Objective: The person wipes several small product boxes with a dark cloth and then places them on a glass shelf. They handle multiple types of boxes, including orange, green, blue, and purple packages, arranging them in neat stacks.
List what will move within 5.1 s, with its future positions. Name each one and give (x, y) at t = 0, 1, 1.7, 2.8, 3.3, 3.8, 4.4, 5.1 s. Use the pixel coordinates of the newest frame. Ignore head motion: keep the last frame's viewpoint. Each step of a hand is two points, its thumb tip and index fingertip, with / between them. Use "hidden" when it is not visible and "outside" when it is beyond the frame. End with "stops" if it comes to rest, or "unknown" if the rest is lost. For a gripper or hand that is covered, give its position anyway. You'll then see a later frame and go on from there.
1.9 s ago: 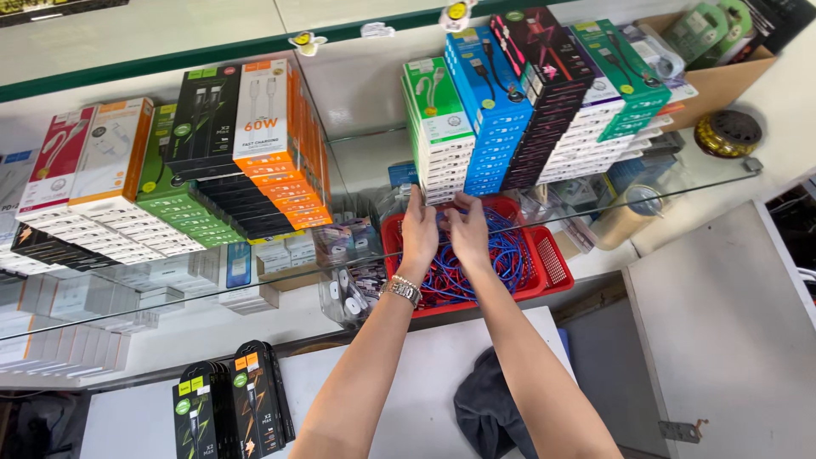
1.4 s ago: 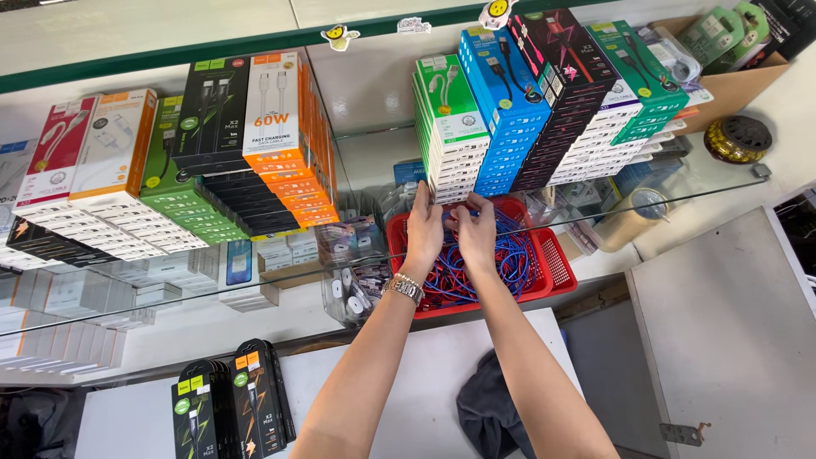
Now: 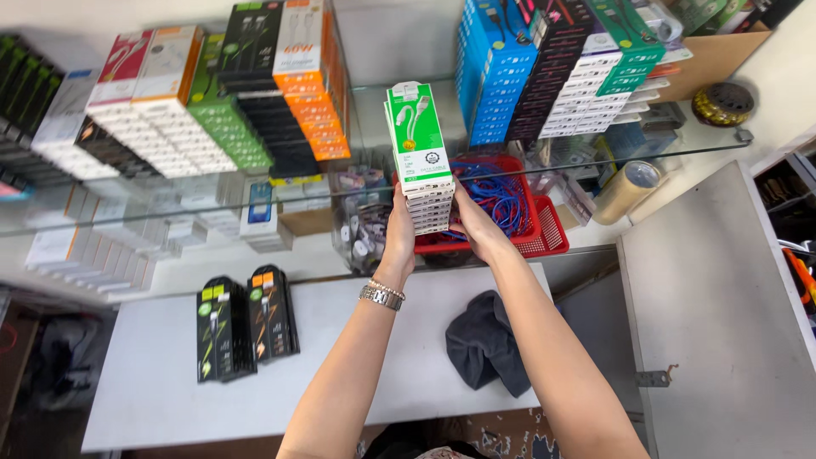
stack of green and white cable boxes: (420, 153) (313, 304) (316, 307) (308, 313) stops
stack of blue cable boxes: (493, 70) (493, 70) (493, 70) (493, 70) (474, 62) (445, 79) (453, 80) (454, 133)
left hand: (397, 187)/(423, 184) (295, 346)/(321, 332) (296, 344)/(319, 335) (455, 167)/(451, 157) (442, 129)/(450, 128) (416, 119)/(424, 121) (428, 100)/(451, 106) (431, 163)/(453, 163)
right hand: (456, 178)/(435, 184) (347, 332)/(337, 327) (347, 333)/(341, 331) (495, 168)/(486, 155) (476, 150)/(471, 136) (474, 141)/(473, 135) (487, 106)/(465, 117) (488, 170)/(470, 170)

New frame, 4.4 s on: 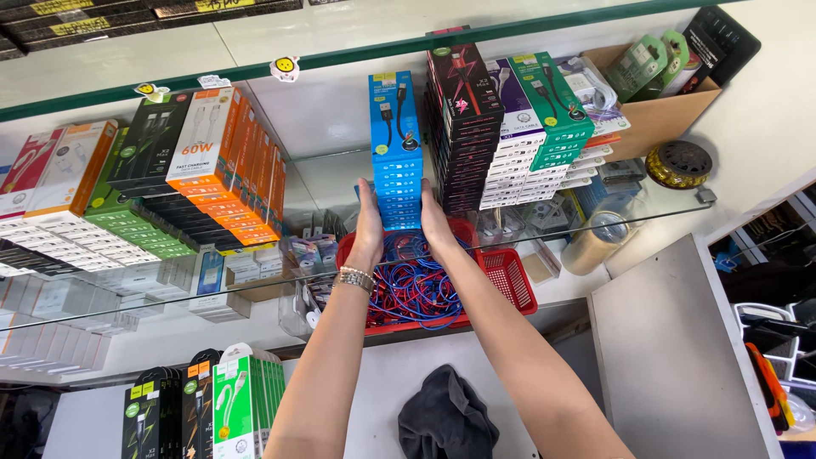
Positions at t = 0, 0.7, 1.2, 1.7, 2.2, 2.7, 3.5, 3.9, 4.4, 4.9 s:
stack of blue cable boxes: (396, 149) (390, 216) (354, 335) (330, 407) (312, 404) (313, 384) (296, 395) stops
left hand: (360, 181)/(392, 180) (357, 257)/(390, 247) (309, 405)/(349, 372) outside/(330, 439) (289, 456)/(317, 436) (298, 442)/(317, 428) (374, 392)/(385, 383) (435, 257)/(430, 239) (426, 207)/(434, 200) (409, 207)/(420, 199)
right hand: (426, 182)/(411, 188) (425, 257)/(412, 250) (391, 391)/(389, 368) (372, 448)/(361, 427) (359, 434)/(348, 426) (356, 412)/(344, 413) (382, 361)/(380, 348) (487, 248)/(477, 238) (487, 218)/(482, 204) (475, 219)/(470, 204)

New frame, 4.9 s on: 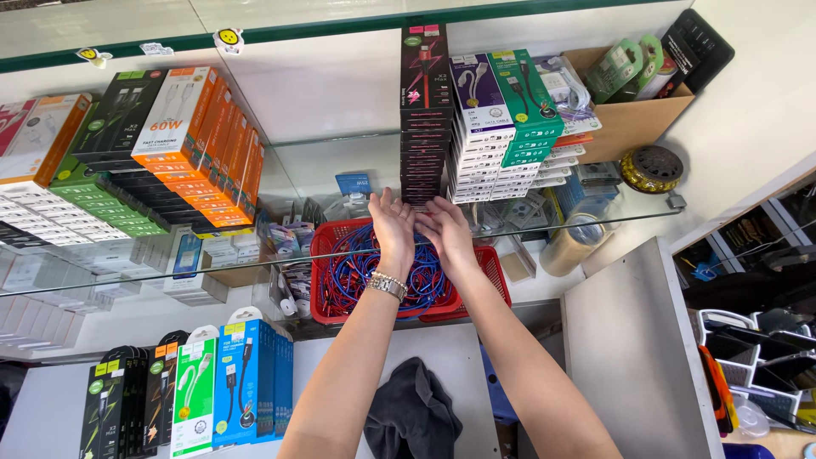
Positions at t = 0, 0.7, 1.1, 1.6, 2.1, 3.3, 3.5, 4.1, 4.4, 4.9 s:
stack of black and pink cable boxes: (426, 112) (419, 124) (414, 152) (377, 240) (326, 370) (314, 370) (315, 364) (290, 380) stops
left hand: (372, 197)/(388, 191) (381, 175)/(401, 179) (383, 196)/(411, 195) (340, 301)/(376, 286) (287, 441)/(329, 410) (285, 436)/(306, 422) (292, 446)/(311, 431) (383, 352)/(392, 339) (425, 262)/(425, 247) (434, 201)/(444, 195)
right hand: (438, 213)/(437, 199) (444, 184)/(440, 180) (444, 200)/(432, 197) (411, 305)/(399, 284) (361, 441)/(348, 412) (349, 420)/(338, 412) (341, 418)/(330, 411) (404, 331)/(398, 314) (469, 259)/(465, 246) (487, 212)/(487, 205)

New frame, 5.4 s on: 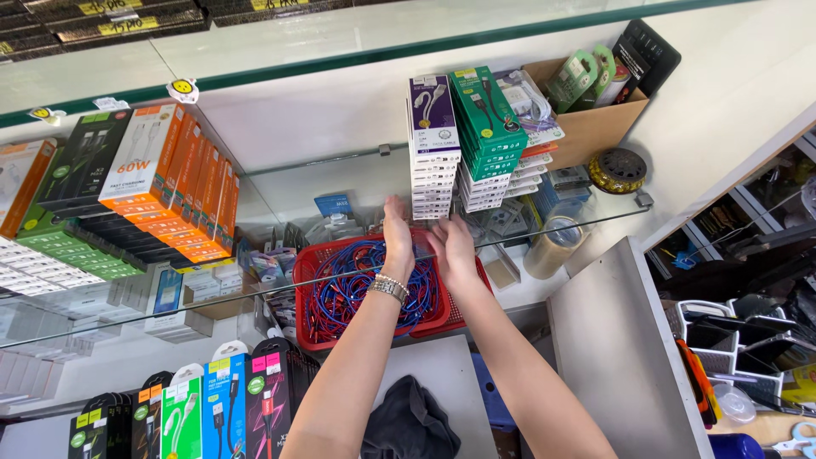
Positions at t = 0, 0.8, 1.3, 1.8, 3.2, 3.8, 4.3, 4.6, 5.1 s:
stack of purple and white cable boxes: (433, 145) (421, 171) (407, 231) (370, 369) (336, 411) stops
dark gray cloth: (411, 421) (411, 421) (411, 421) (411, 421) (411, 421) (434, 427) (443, 404) (454, 406) (454, 406)
left hand: (388, 197)/(395, 193) (395, 200)/(420, 203) (379, 273)/(408, 268) (332, 444)/(367, 411) outside outside (410, 431)/(422, 423) (427, 343)/(439, 338) (446, 200)/(453, 197)
right hand: (446, 218)/(440, 210) (454, 198)/(437, 199) (439, 267)/(421, 265) (413, 416)/(394, 396) (370, 443)/(365, 438) outside/(393, 445) (427, 436)/(424, 410) (460, 324)/(461, 322) (493, 204)/(487, 195)

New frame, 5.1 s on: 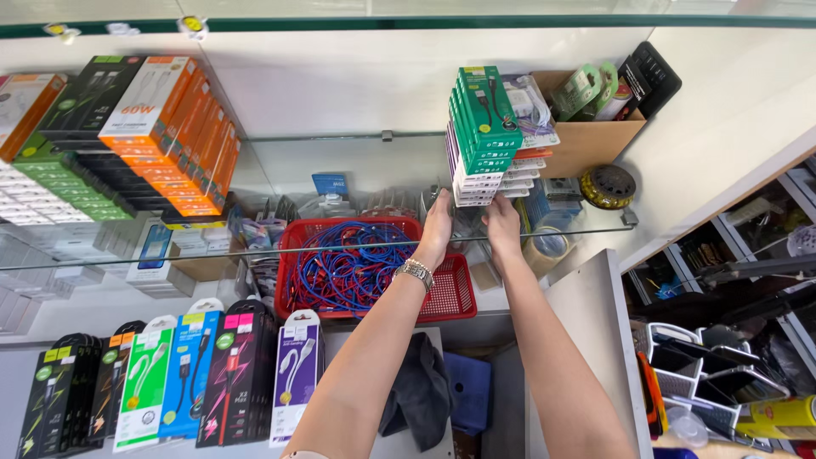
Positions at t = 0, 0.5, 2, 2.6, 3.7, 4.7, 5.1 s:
stack of teal and white cable boxes: (482, 134) (472, 138) (369, 377) (356, 396) (342, 370) stops
dark gray cloth: (417, 393) (417, 393) (417, 393) (417, 393) (422, 383) (187, 456) outside
left hand: (443, 192)/(451, 190) (428, 160)/(449, 180) (332, 440)/(347, 405) (322, 449)/(333, 424) outside outside outside
right hand: (490, 203)/(486, 194) (498, 181)/(479, 184) (402, 424)/(386, 405) (386, 431)/(375, 419) (413, 415)/(426, 393) outside outside

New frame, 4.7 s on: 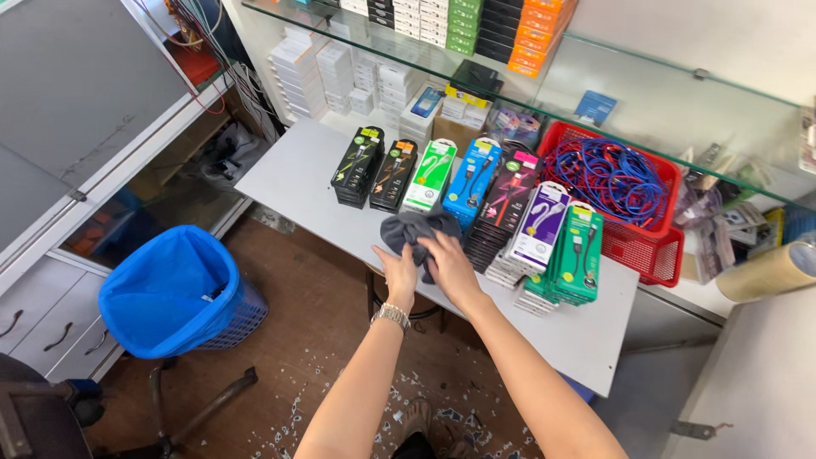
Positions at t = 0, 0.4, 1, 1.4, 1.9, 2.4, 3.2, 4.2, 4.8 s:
stack of charger blister packs: (808, 138) (808, 138) (808, 138) (808, 138) outside outside outside (789, 175) (693, 280)
dark gray cloth: (420, 238) (417, 267) (410, 268) stops
left hand: (408, 245)/(381, 242) (420, 245)/(416, 244) (609, 185)/(614, 190) (748, 160)/(740, 157) outside/(805, 141) outside outside (812, 134)/outside (689, 255)/(702, 275)
right hand: (431, 262)/(421, 239) (434, 276)/(429, 261) (627, 207)/(621, 203) (815, 201)/(815, 193) outside outside outside outside (775, 304)/(709, 285)

